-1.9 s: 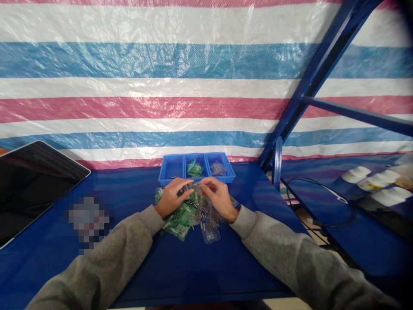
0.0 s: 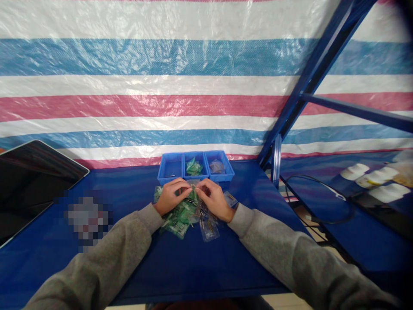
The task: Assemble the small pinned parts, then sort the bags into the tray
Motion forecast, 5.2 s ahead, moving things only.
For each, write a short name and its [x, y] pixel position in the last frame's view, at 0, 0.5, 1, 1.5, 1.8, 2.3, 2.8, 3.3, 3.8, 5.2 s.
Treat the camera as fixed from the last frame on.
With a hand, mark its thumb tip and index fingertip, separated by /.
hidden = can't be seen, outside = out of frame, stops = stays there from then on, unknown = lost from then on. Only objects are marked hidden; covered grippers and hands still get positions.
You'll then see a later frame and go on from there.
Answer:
small clear plastic bag: [193, 188] [193, 188] [193, 187] [196, 178] [215, 168] stops
small clear plastic bag: hidden hidden hidden hidden hidden hidden [203, 192] [194, 185] stops
left hand: [191, 191]/[191, 189] [192, 192]/[191, 191] [191, 191]/[189, 194] [186, 186]/[188, 183] [185, 186]/[188, 183] [184, 185]/[187, 183] [184, 185]/[187, 184] [188, 187]/[190, 183] stops
right hand: [197, 189]/[197, 192] [197, 190]/[197, 194] [197, 189]/[195, 190] [205, 178]/[203, 182] [219, 167]/[223, 158] [202, 209]/[206, 197] [201, 193]/[202, 192] [197, 188]/[197, 186] [197, 191]/[196, 191] [195, 191]/[196, 194]

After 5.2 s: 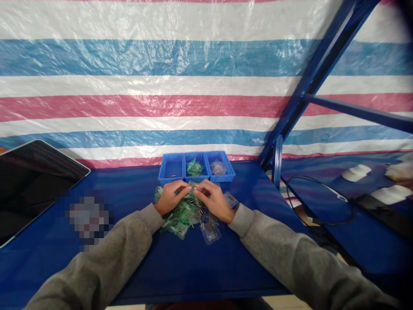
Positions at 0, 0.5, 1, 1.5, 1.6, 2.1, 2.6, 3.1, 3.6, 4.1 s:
small clear plastic bag: [193, 187] [192, 188] [191, 187] [192, 187] [193, 187] [193, 188] [208, 168] [217, 167] stops
left hand: [190, 190]/[189, 193] [189, 189]/[188, 196] [185, 185]/[186, 194] [190, 190]/[190, 194] [191, 191]/[189, 196] [190, 191]/[191, 192] [186, 187]/[186, 184] [186, 187]/[187, 184] [187, 186]/[189, 180] [192, 191]/[191, 190]
right hand: [196, 192]/[196, 194] [200, 190]/[196, 190] [199, 189]/[197, 190] [197, 191]/[196, 191] [197, 191]/[196, 193] [196, 191]/[196, 194] [210, 171]/[208, 176] [202, 195]/[205, 189] [198, 184]/[201, 187] [197, 191]/[197, 191]

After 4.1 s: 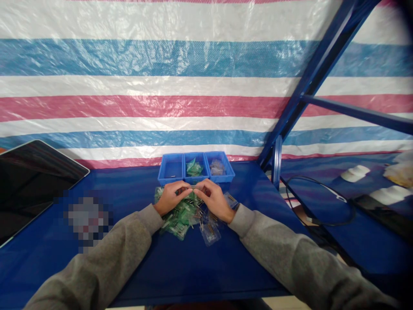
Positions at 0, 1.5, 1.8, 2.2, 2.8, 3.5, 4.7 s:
small clear plastic bag: [193, 189] [194, 188] [193, 188] [192, 189] [192, 190] [195, 188] [217, 162]
left hand: [191, 191]/[191, 190] [191, 192]/[192, 190] [191, 192]/[189, 196] [192, 192]/[191, 193] [192, 192]/[190, 196] [189, 187]/[188, 199] [187, 186]/[188, 189]
right hand: [196, 191]/[196, 192] [197, 191]/[196, 191] [197, 191]/[197, 194] [196, 192]/[195, 194] [197, 190]/[196, 194] [198, 193]/[194, 189] [209, 174]/[208, 172]

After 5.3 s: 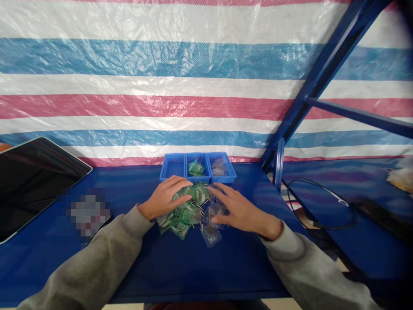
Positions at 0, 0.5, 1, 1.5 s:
pile of green and clear bags: [194, 211] [192, 204] stops
left hand: [188, 202]/[192, 188] [188, 225]/[189, 195] [188, 211]/[191, 191] [188, 213]/[192, 194]
right hand: [213, 220]/[210, 188] [200, 224]/[202, 192] [198, 211]/[202, 184] [198, 215]/[200, 187]

